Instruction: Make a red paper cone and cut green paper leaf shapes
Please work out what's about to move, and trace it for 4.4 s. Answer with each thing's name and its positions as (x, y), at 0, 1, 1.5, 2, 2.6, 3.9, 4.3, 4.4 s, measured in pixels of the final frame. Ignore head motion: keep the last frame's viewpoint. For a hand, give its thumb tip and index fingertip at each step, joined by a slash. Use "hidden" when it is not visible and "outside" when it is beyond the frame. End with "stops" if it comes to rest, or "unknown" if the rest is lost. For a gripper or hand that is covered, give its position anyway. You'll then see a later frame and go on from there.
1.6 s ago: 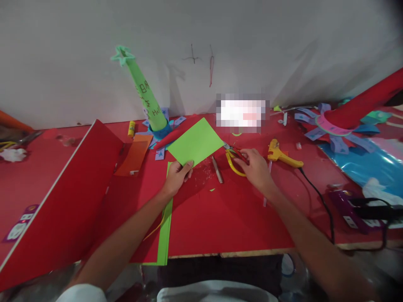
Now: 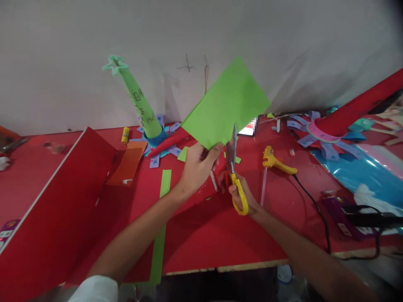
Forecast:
green folded paper sheet: (225, 105) (225, 112) (227, 111) (230, 111) (231, 110) stops
scissors with red and yellow handles: (233, 174) (236, 171) (236, 171) (239, 169) (241, 168) stops
right hand: (230, 186)/(222, 184) (230, 178)/(224, 180) (232, 179)/(224, 180) (233, 177)/(226, 178) (235, 175)/(229, 177) (237, 173)/(230, 175) stops

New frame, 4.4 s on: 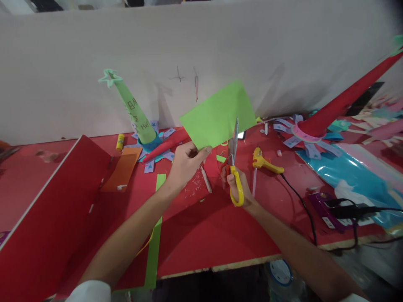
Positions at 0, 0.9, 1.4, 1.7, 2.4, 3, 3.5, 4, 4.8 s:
green folded paper sheet: (218, 116) (218, 115) (220, 121) (221, 118) (222, 122) (223, 125) (225, 126) (224, 129) (222, 130)

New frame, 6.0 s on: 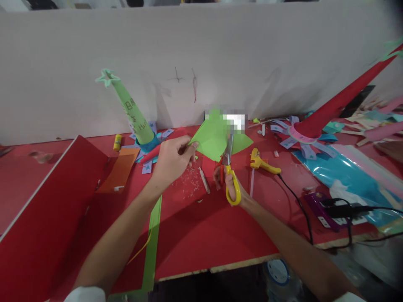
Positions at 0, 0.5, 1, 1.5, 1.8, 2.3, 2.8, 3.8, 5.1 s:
green folded paper sheet: (213, 137) (208, 133) (209, 139) (207, 143) (206, 142) (205, 145) (201, 142) (204, 139) (197, 135)
left hand: (196, 143)/(189, 159) (192, 138)/(184, 151) (196, 140)/(186, 154) (196, 140)/(190, 150) (196, 138)/(189, 149) (196, 138)/(189, 150) (188, 133)/(186, 140) (200, 141)/(193, 146) (187, 132)/(178, 143)
right hand: (229, 174)/(217, 176) (225, 175)/(221, 180) (225, 174)/(219, 178) (224, 175)/(216, 178) (225, 175)/(220, 179) (225, 175)/(218, 179) (224, 177)/(220, 180) (226, 172)/(223, 177) (217, 174)/(224, 179)

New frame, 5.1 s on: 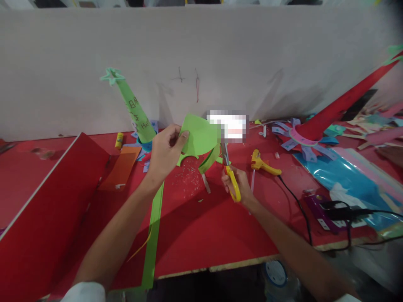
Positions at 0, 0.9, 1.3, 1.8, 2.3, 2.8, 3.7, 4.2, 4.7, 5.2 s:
green folded paper sheet: (199, 135) (192, 120) (189, 126) (189, 134) (162, 111) (178, 119) (208, 157) (204, 162) (205, 167) (199, 167)
scissors with red and yellow handles: (229, 169) (227, 168) (227, 168) (226, 169) (200, 183) (180, 195) (187, 195) stops
left hand: (190, 132)/(181, 142) (193, 136)/(183, 144) (202, 141)/(195, 143) (205, 145)/(200, 146) (174, 126)/(169, 136) (177, 138)/(178, 146) (197, 175)/(199, 170) (199, 177)/(196, 162) (204, 187)/(203, 165) (190, 173)/(190, 160)

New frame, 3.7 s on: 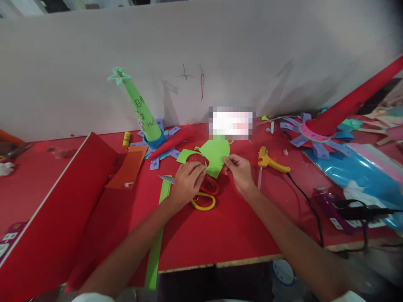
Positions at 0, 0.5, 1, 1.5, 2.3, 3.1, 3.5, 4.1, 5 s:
green folded paper sheet: (214, 154) (210, 159) (212, 164) (205, 164) (204, 155) (206, 155) (206, 154) (203, 163) (205, 171)
left hand: (203, 172)/(205, 167) (205, 174)/(201, 159) (211, 183)/(209, 162) (196, 170)/(196, 157) (184, 156)/(179, 156) (186, 157)/(183, 146) (185, 157)/(184, 149) (185, 156)/(181, 153) (205, 171)/(201, 172)
right hand: (222, 157)/(225, 165) (213, 166)/(221, 172) (210, 175)/(217, 179) (212, 171)/(218, 177) (227, 155)/(230, 155) (229, 155)/(228, 150) (228, 156)/(228, 150) (221, 159)/(221, 161) (202, 189)/(208, 186)

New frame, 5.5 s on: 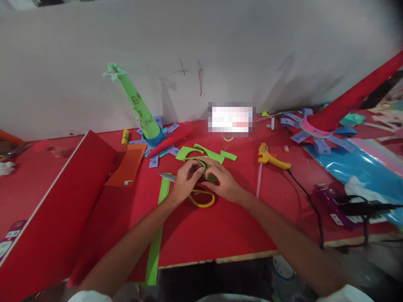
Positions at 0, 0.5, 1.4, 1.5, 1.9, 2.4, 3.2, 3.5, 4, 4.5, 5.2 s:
green folded paper sheet: (205, 169) (205, 166) (204, 146) (201, 148) (206, 159) (205, 161) (204, 163) (207, 167) stops
left hand: (203, 168)/(202, 169) (201, 175)/(205, 176) (187, 156)/(184, 153) (187, 155)/(186, 152) (192, 159)/(190, 161) (191, 158)/(190, 156) (191, 158)/(189, 161) (194, 161)/(190, 164) (192, 159)/(188, 167) (195, 163)/(192, 169) (191, 159)/(190, 163)
right hand: (202, 182)/(207, 181) (206, 175)/(203, 160) (222, 156)/(225, 155) (220, 157)/(222, 157) (223, 154)/(224, 159) (217, 160)/(216, 156) (220, 158)/(216, 157) unknown

